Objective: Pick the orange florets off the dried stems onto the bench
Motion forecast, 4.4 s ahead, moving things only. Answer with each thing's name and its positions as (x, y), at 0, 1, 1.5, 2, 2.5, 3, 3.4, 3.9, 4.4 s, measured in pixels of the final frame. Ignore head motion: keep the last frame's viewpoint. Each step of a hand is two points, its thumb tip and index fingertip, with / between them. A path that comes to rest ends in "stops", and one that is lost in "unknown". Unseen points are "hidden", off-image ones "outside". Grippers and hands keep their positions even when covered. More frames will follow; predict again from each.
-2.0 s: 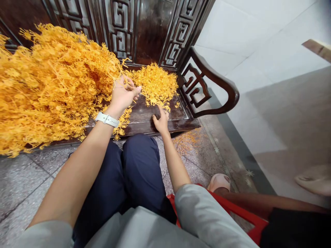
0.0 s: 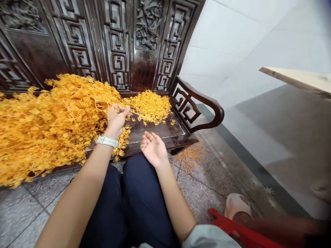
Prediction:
orange floret stem: (122, 109) (115, 108) (126, 109) (148, 129) (240, 172) hidden hidden hidden hidden
branched orange floret stem: hidden hidden hidden (121, 144) (121, 144) (121, 144) (125, 133) (125, 123) (113, 129)
left hand: (130, 107)/(119, 109) (124, 103)/(116, 106) (138, 114)/(133, 106) (142, 119)/(144, 110) (142, 129)/(138, 129) (126, 128)/(116, 128) (129, 117)/(127, 117) (115, 99)/(110, 103) (114, 100)/(116, 110)
right hand: (152, 131)/(146, 130) outside (154, 128)/(142, 131) (159, 145)/(155, 147) (221, 155)/(213, 160) (172, 171)/(170, 174) (143, 132)/(147, 131) (137, 127)/(142, 128) (131, 131)/(134, 128)

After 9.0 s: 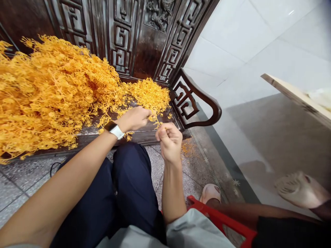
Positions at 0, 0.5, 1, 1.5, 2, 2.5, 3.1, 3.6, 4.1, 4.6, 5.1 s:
branched orange floret stem: (154, 117) (139, 114) (148, 122) (140, 118) (147, 120) (134, 112) (135, 110) (128, 112) (134, 120) (137, 124) (133, 123)
left hand: (145, 118)/(148, 119) (135, 119)/(134, 121) (142, 123)/(141, 125) (133, 118)/(136, 120) (140, 118)/(144, 122) (134, 113)/(132, 115) (134, 110)/(133, 114) (132, 113)/(136, 96) (137, 116)/(150, 102) (147, 116)/(146, 117) (142, 111)/(137, 114)
right hand: (162, 129)/(159, 133) (170, 111)/(167, 115) (149, 119)/(149, 119) (156, 125)/(154, 121) (159, 136)/(154, 141) (154, 119)/(152, 122) (136, 151)/(135, 158) (149, 122)/(146, 121) (140, 113)/(141, 115) (148, 114)/(148, 117) (138, 117)/(139, 120)

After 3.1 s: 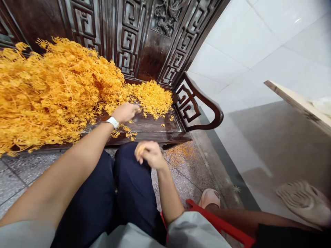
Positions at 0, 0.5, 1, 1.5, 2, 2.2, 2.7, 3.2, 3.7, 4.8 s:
branched orange floret stem: (138, 110) (131, 112) (137, 120) (139, 123) (136, 122) (132, 122) (128, 120) (136, 124) (136, 124) (134, 121)
left hand: (137, 110)/(136, 114) (135, 113)/(140, 96) (140, 116)/(153, 103) (150, 116)/(148, 117) (145, 111)/(140, 114) (142, 107)/(138, 110) (141, 104)/(134, 107) (151, 114)/(142, 114) (152, 114)/(142, 115) (146, 102)/(139, 106)
right hand: (138, 149)/(137, 156) (151, 123)/(148, 121) (143, 113)/(144, 115) (151, 115)/(151, 117) (141, 117)/(142, 120) (141, 127)/(141, 130) (158, 118)/(154, 120) (146, 119)/(145, 121) (141, 122)/(142, 120) (147, 125)/(152, 121)

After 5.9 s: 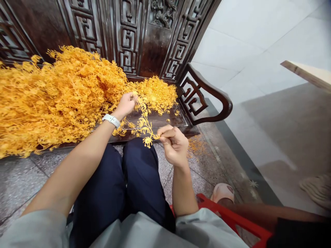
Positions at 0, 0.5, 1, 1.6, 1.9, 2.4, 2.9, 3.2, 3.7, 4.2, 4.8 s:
branched orange floret stem: (145, 121) (147, 120) (132, 107) (137, 113) (134, 118) (127, 107) (138, 111) (139, 116) (140, 111) (131, 112) (140, 120)
left hand: (138, 98)/(135, 102) (136, 96)/(135, 99) (129, 96)/(128, 100) (130, 97)/(129, 99) (128, 97)/(128, 99) (126, 100)/(125, 101) (146, 100)/(143, 107) (149, 102)/(147, 109) (144, 93)/(144, 103) (130, 86)/(130, 96) (138, 93)/(141, 96)
right hand: (160, 136)/(163, 143) (162, 146)/(165, 153) (182, 119)/(179, 121) (149, 115)/(149, 121) (140, 138)/(136, 139) (173, 111)/(171, 117) (166, 108)/(163, 116) (169, 119)/(167, 114) (156, 108)/(156, 101) (140, 126)/(145, 135) (146, 144)/(153, 152)

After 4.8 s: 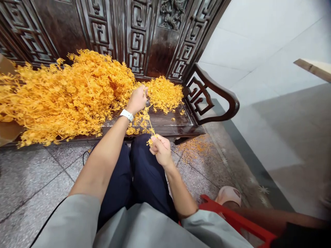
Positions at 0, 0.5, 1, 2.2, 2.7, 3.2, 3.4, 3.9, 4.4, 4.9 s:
branched orange floret stem: (146, 116) (153, 122) (154, 121) hidden hidden (130, 96) (134, 97) (140, 106) (134, 117) (154, 111)
single orange floret: hidden hidden hidden hidden hidden hidden hidden (171, 147) (190, 84) hidden
left hand: (145, 91)/(148, 94) (147, 103)/(149, 100) (146, 104)/(148, 98) unknown
right hand: (151, 137)/(157, 145) (166, 144)/(170, 151) (165, 139)/(170, 144) (171, 165)/(175, 168) (181, 119)/(177, 120) (160, 150)/(161, 148) (156, 143)/(157, 140) (173, 145)/(173, 148) (191, 90)/(187, 100) (162, 113)/(159, 107)

